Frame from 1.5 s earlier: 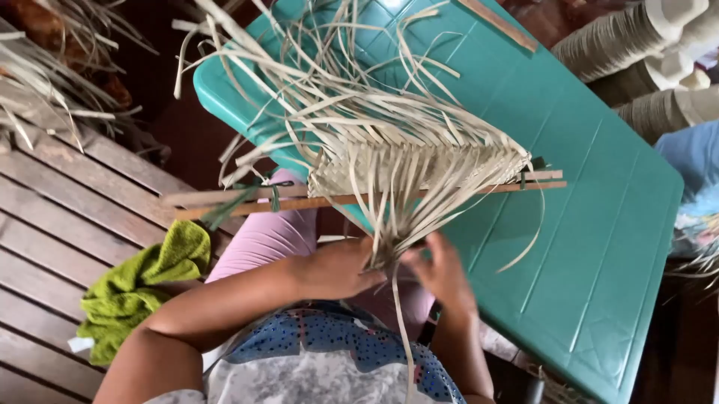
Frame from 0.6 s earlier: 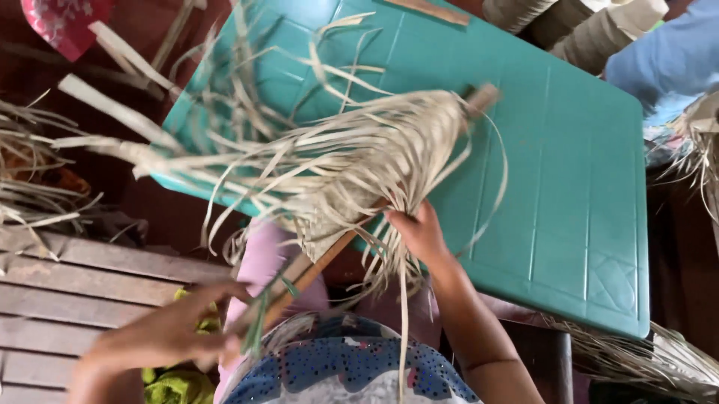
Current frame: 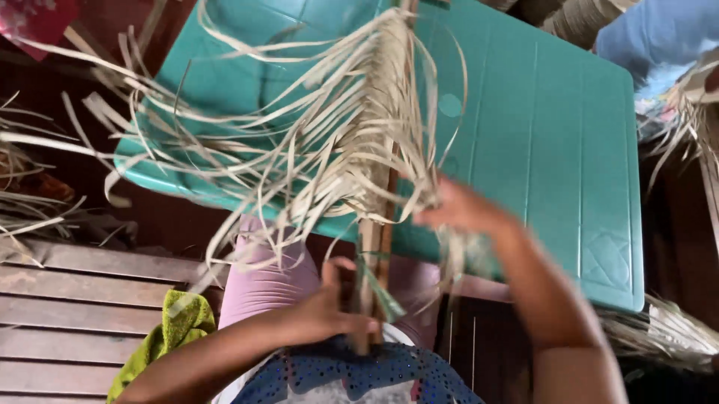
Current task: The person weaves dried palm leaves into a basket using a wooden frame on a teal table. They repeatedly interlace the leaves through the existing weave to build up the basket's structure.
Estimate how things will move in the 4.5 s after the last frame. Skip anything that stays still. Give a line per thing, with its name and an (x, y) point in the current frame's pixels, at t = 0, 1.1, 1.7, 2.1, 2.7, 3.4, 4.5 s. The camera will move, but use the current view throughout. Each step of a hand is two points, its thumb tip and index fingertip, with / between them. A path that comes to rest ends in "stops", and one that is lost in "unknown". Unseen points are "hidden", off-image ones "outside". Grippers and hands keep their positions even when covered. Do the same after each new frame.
woven palm-leaf basket on wooden stick frame: (371, 140) (391, 145) (393, 143) (403, 147) (405, 184) (433, 177) (420, 159)
left hand: (373, 325)/(355, 276) (351, 171)/(306, 113) (286, 147)/(292, 131) (334, 176)/(341, 163) (439, 263)/(439, 239) (450, 206)/(472, 182) (457, 115)/(448, 121)
right hand: (414, 222)/(406, 169) (486, 273)/(495, 237) (541, 227)/(528, 193) (548, 213)/(534, 183) (551, 207)/(538, 178) (460, 237)/(531, 199) (650, 85)/(562, 76)

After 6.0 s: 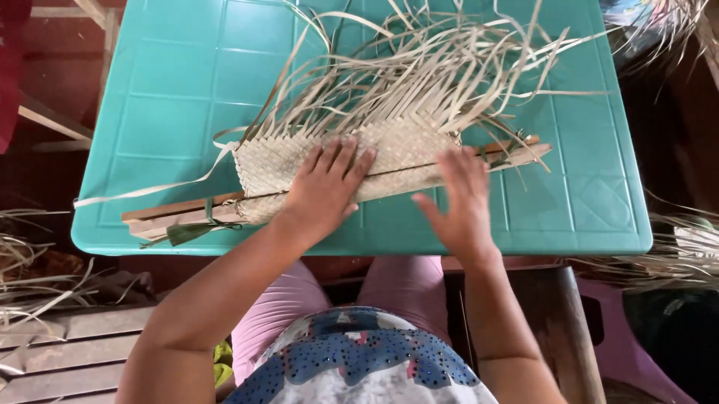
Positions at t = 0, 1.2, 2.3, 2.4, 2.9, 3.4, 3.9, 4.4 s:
woven palm-leaf basket on wooden stick frame: (346, 163) (346, 175) (352, 183) (351, 184) (353, 184) (352, 190) stops
left hand: (356, 206)/(372, 152) (414, 123)/(405, 120) (422, 128)/(403, 139) (418, 134)/(400, 141) (414, 126)/(403, 131) (409, 106)/(423, 89) (413, 134)/(416, 139) (403, 134)/(399, 135)
right hand: (413, 198)/(439, 156) (428, 196)/(446, 151) (445, 141)/(439, 137) (440, 119)/(437, 120) (435, 111)/(440, 111) (444, 113)/(442, 114) (456, 119)/(456, 122) (458, 106)/(455, 107)

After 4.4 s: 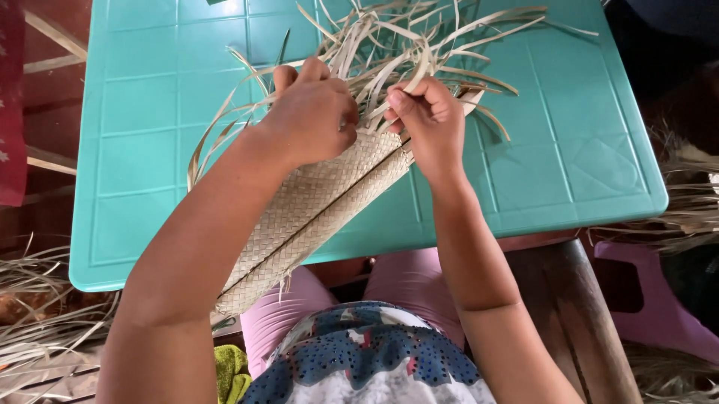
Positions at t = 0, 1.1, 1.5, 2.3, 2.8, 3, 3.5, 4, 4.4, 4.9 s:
woven palm-leaf basket on wooden stick frame: (306, 202) (299, 208) (303, 206) (293, 211) (297, 211) (297, 213) (296, 211) (295, 213) (286, 216) (292, 214)
left hand: (352, 132)/(351, 133) (355, 130)/(361, 132) (357, 126)/(364, 129) (362, 126)/(368, 132) (364, 133)/(371, 134) (369, 136)/(368, 139) (364, 131)/(364, 138) (375, 135)/(367, 142) (374, 135)/(361, 152) (380, 140)/(370, 145)
right hand: (395, 95)/(394, 96) (422, 119)/(416, 111) (381, 114)/(384, 116) (395, 144)/(392, 132) (381, 134)/(381, 131) (392, 94)/(389, 87) (384, 124)/(386, 118) (375, 154)/(377, 150) (494, 207)/(480, 160) (435, 187)/(427, 160)

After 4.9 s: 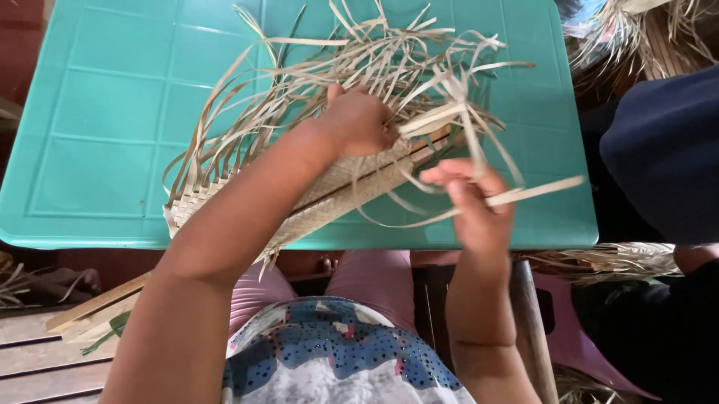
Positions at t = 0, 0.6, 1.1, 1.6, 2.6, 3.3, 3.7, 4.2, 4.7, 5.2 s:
woven palm-leaf basket on wooden stick frame: (298, 191) (298, 193) (301, 194) (300, 193) (300, 191) (301, 192) (302, 189) (303, 186) (312, 185) (306, 184)
left hand: (395, 136)/(382, 139) (386, 148)/(380, 137) (391, 129)/(381, 141) (396, 126)/(382, 140) (397, 138)/(377, 145) (410, 132)/(392, 139) (412, 131)/(389, 140) (418, 117)/(390, 121) (427, 93)/(388, 113) (379, 117)/(382, 118)
right hand: (453, 186)/(446, 161) (485, 222)/(486, 198) (568, 239)/(562, 224) (404, 129)/(415, 134) (507, 208)/(507, 225) (434, 100)/(432, 106) (426, 117)/(430, 116) (445, 98)/(452, 108) (362, 17)/(338, 25) (414, 116)/(409, 117)

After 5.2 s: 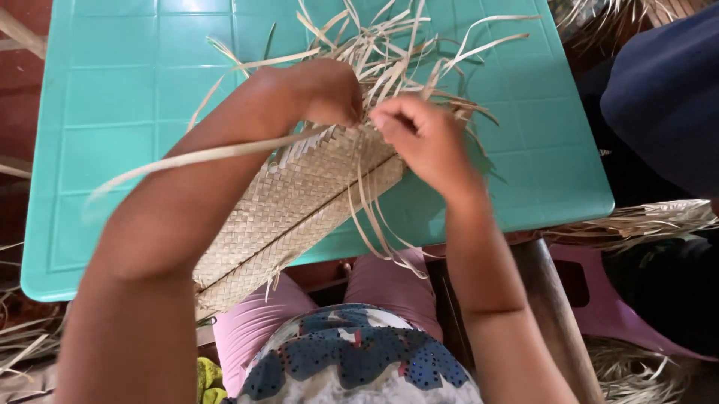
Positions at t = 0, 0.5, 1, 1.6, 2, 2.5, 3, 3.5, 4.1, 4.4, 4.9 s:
left hand: (352, 124)/(356, 124) (354, 122)/(352, 131) (349, 122)/(353, 136) (356, 122)/(350, 137) (362, 130)/(354, 134) (355, 128)/(340, 144) (360, 129)/(349, 145) (370, 131)/(358, 141) (369, 135)/(363, 142) (369, 135)/(363, 145) (369, 126)/(354, 145)
right hand: (380, 119)/(376, 121) (368, 130)/(371, 127) (371, 120)/(364, 119) (359, 160)/(364, 159) (362, 159)/(366, 153) (347, 297)/(305, 242) (354, 181)/(360, 175) (407, 92)/(393, 101) (373, 302)/(365, 301) (392, 261)/(388, 256) (392, 258)/(385, 257)

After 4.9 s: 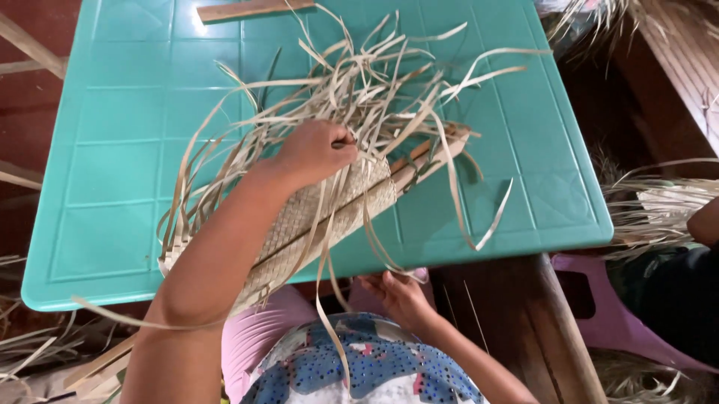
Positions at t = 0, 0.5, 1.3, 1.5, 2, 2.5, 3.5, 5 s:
left hand: (356, 146)/(342, 163) (352, 148)/(351, 161) (362, 141)/(370, 147) (363, 144)/(361, 152) (365, 147)/(354, 159) (359, 147)/(357, 155) (361, 146)/(343, 164) (362, 149)/(353, 160)
right hand: (383, 271)/(377, 270) (402, 307)/(394, 301) (380, 154)/(385, 147) (371, 143)/(377, 132) (367, 156)/(375, 150) (369, 148)/(385, 149) (459, 215)/(423, 162) (379, 143)/(384, 140)

